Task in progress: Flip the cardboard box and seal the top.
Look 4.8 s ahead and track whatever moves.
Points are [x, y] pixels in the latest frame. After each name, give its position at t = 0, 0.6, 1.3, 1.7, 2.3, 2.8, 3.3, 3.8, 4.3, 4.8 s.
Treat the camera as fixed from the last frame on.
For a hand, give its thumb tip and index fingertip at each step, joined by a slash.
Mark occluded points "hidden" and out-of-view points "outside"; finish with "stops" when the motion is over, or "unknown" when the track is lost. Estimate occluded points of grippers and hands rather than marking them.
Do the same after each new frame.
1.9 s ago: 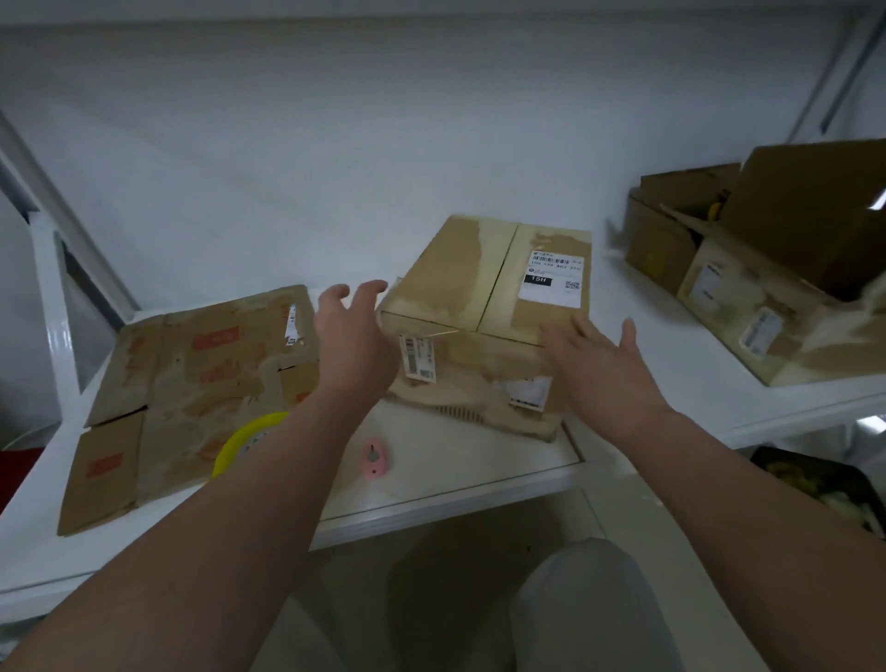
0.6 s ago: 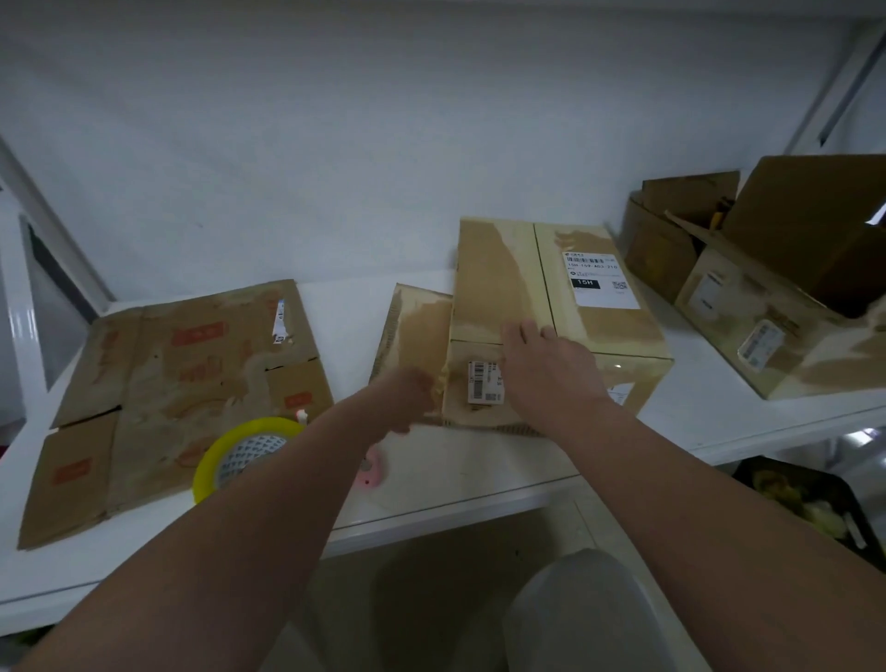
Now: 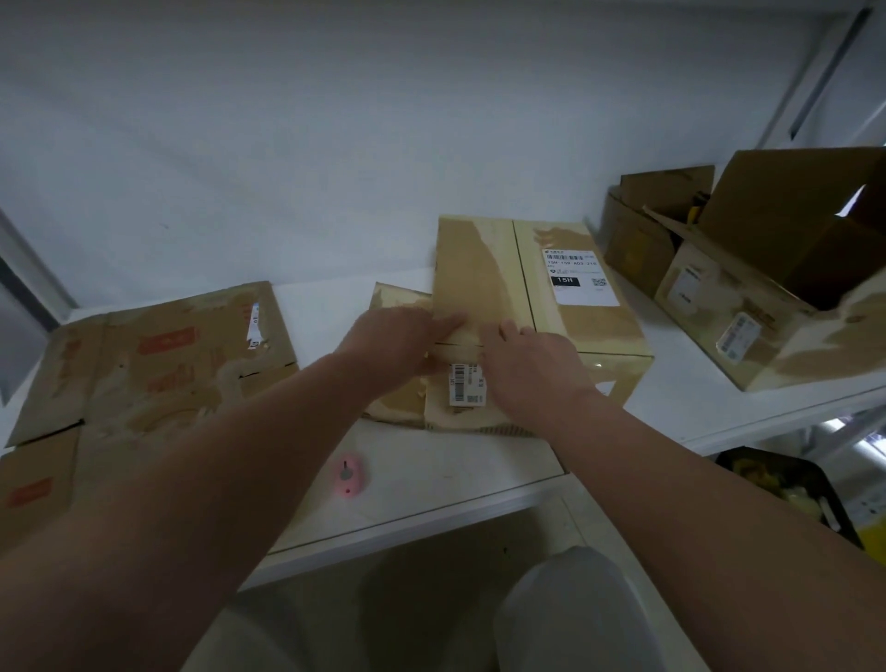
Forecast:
left hand: [456, 353]/[470, 297] [464, 335]/[473, 323] [479, 330]/[476, 345] [473, 349]/[472, 348] [484, 328]/[482, 337] [483, 333]/[486, 323] [481, 346]/[490, 312] [525, 347]/[520, 302] [579, 355]/[571, 301] [606, 358]/[558, 321]
right hand: [489, 347]/[486, 333] [535, 353]/[541, 328] [551, 395]/[554, 384] [542, 354]/[550, 362] [544, 358]/[562, 366] [560, 350]/[561, 354] [593, 394]/[569, 388] [548, 374]/[562, 360] [586, 350]/[569, 317] [613, 361]/[600, 317]

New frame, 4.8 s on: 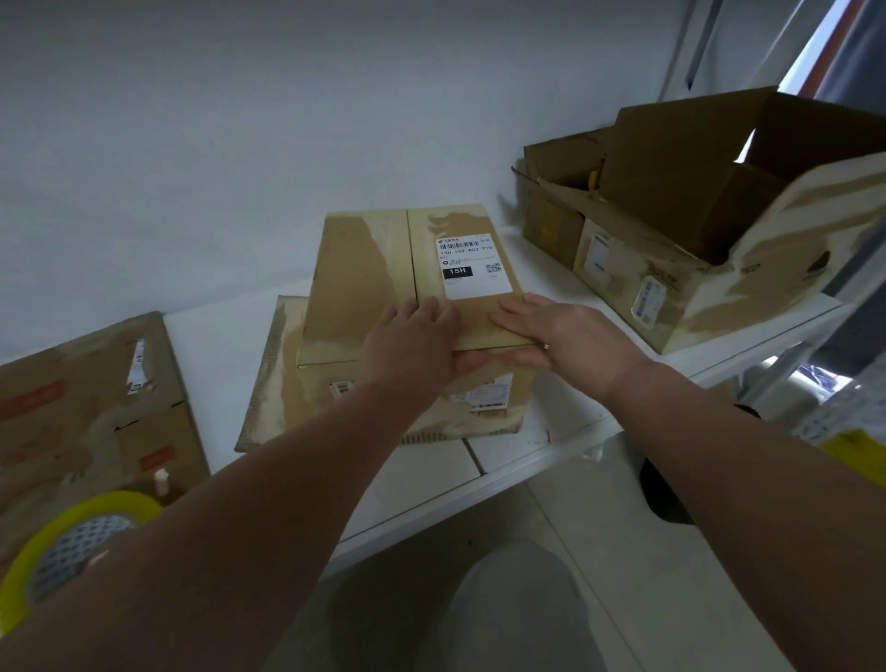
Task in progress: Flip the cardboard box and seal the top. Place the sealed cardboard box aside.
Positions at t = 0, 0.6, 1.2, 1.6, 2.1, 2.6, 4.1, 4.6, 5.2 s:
cardboard box with white shipping labels: [415, 328] [421, 326] [442, 315] [453, 303] [431, 281] [427, 295] [457, 246] [470, 239] [480, 219]
left hand: [491, 353]/[449, 316] [396, 363]/[411, 302] [291, 352]/[253, 353] [345, 359]/[351, 372] [329, 198]/[331, 206] [285, 266]/[277, 286] [368, 243]/[375, 231] [420, 217]/[405, 248] [327, 266]/[333, 274]
right hand: [500, 355]/[484, 307] [518, 343]/[486, 311] [551, 347]/[533, 319] [570, 353]/[575, 322] [483, 370]/[468, 348] [535, 271]/[615, 184] [570, 257]/[607, 199] [592, 241]/[633, 187] [469, 289]/[471, 279]

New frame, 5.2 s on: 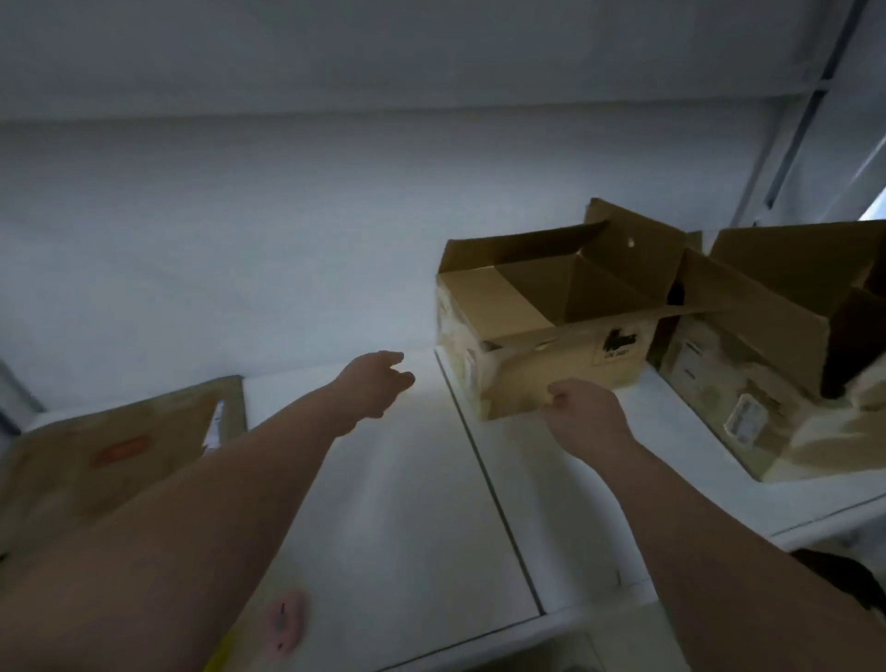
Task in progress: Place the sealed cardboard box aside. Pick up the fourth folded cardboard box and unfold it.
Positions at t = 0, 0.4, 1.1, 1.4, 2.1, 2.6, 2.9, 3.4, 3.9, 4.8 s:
brown cardboard box with red print: [111, 464] [111, 464] [111, 464] [111, 464] [111, 464] [108, 524] [112, 520] [138, 524] [147, 518] [220, 358]
yellow tape roll: [221, 651] outside [297, 576] [430, 539] [485, 542] [479, 551] stops
small pink cutter: [285, 621] [285, 621] [404, 528] [453, 511] [474, 525] [487, 534] stops
left hand: [408, 367]/[411, 371] [189, 571]/[198, 557] [265, 566]/[267, 516] [404, 530]/[405, 491] [282, 539]/[286, 508] [192, 570]/[201, 535] [182, 569]/[210, 543] [107, 572]/[123, 555] [99, 646]/[29, 624] outside
right hand: [544, 405]/[545, 391] [295, 564]/[303, 535] [384, 544]/[396, 540] [452, 507]/[452, 511] [481, 508]/[485, 521] [364, 508]/[364, 513] [302, 534]/[311, 517] [282, 562]/[310, 521] [234, 558]/[245, 542] [336, 353]/[352, 355]

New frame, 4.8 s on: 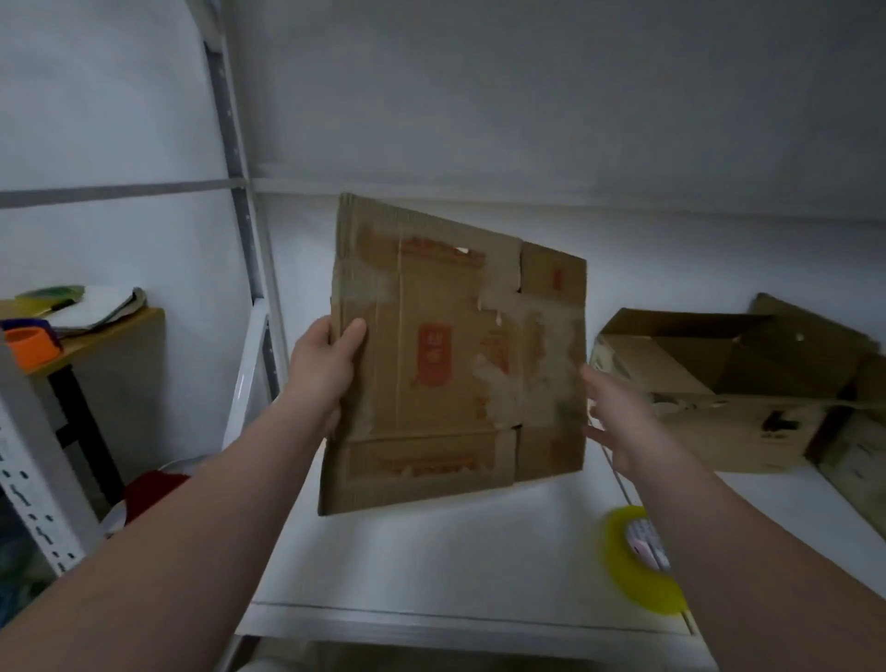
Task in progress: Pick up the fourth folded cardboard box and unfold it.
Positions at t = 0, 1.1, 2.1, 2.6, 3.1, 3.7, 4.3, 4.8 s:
brown cardboard box with red print: [457, 360] [475, 394] [456, 440] [493, 451] [432, 485] [435, 488] [441, 486] [453, 493]
left hand: [361, 314]/[363, 319] [349, 344]/[367, 350] [367, 379]/[386, 356] [401, 393]/[417, 394] [333, 451]/[349, 456] [361, 403]/[355, 407] [360, 409]/[367, 404] [413, 398]/[404, 333]
right hand: [586, 363]/[581, 370] [531, 292]/[556, 247] [539, 322]/[553, 347] [603, 357]/[590, 327] [479, 460]/[488, 450] [488, 413]/[515, 418] [494, 422]/[515, 406] [511, 427]/[539, 418]

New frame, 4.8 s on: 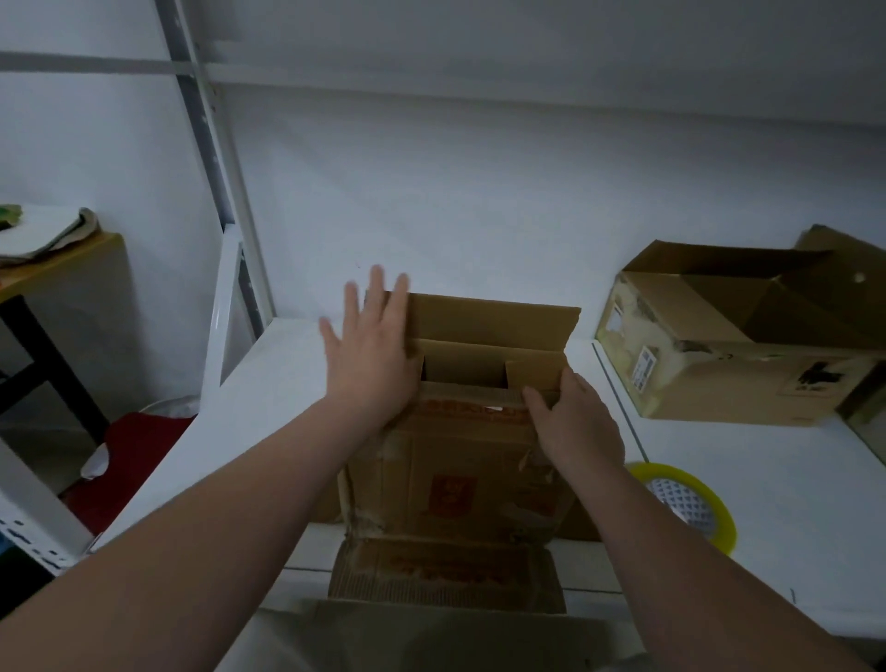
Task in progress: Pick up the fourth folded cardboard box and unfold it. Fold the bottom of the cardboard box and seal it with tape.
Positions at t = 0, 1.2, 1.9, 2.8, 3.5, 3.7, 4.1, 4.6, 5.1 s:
yellow tape roll: [681, 509] [681, 509] [687, 517] [660, 345] [511, 356] [512, 359] [474, 327] [513, 329] [511, 330]
left hand: [410, 348]/[398, 267] [513, 447]/[502, 362] [536, 461]/[509, 374] [529, 446]/[512, 374] [467, 348]/[475, 330] [450, 358]/[465, 328] [441, 327]/[448, 337] [472, 333]/[450, 280] [516, 333]/[509, 341]
right hand: [526, 382]/[557, 370] [536, 386]/[553, 363] [627, 482]/[631, 472] [651, 332]/[642, 340] [548, 293]/[522, 319] [569, 310]/[524, 323] [532, 313]/[491, 314] [471, 378]/[505, 335] [468, 380]/[499, 344]

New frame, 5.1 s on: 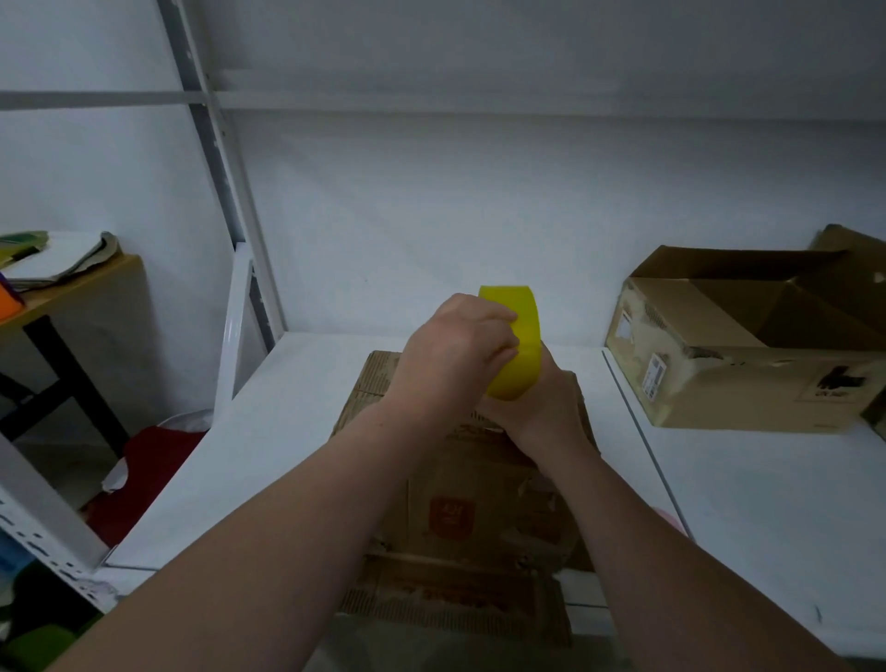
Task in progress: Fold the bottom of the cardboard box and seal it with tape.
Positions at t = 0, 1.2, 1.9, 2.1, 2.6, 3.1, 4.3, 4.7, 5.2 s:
yellow tape roll: [507, 341] [492, 344] [491, 344] [481, 336] [455, 343] [422, 347] [379, 347] [383, 350] [387, 350]
left hand: [512, 343]/[507, 351] [419, 335]/[426, 317] [423, 314]/[426, 325] [405, 327]/[411, 341] [407, 360]/[410, 374] [326, 376]/[336, 384] [350, 428]/[347, 447] [385, 418]/[396, 392] [401, 427]/[389, 365]
right hand: [469, 391]/[500, 355] [514, 339]/[525, 335] [562, 335]/[519, 347] [526, 374]/[513, 338] [471, 367]/[511, 308] [456, 356]/[455, 280] [412, 342]/[433, 314] [410, 346]/[437, 320] [412, 344]/[438, 343]

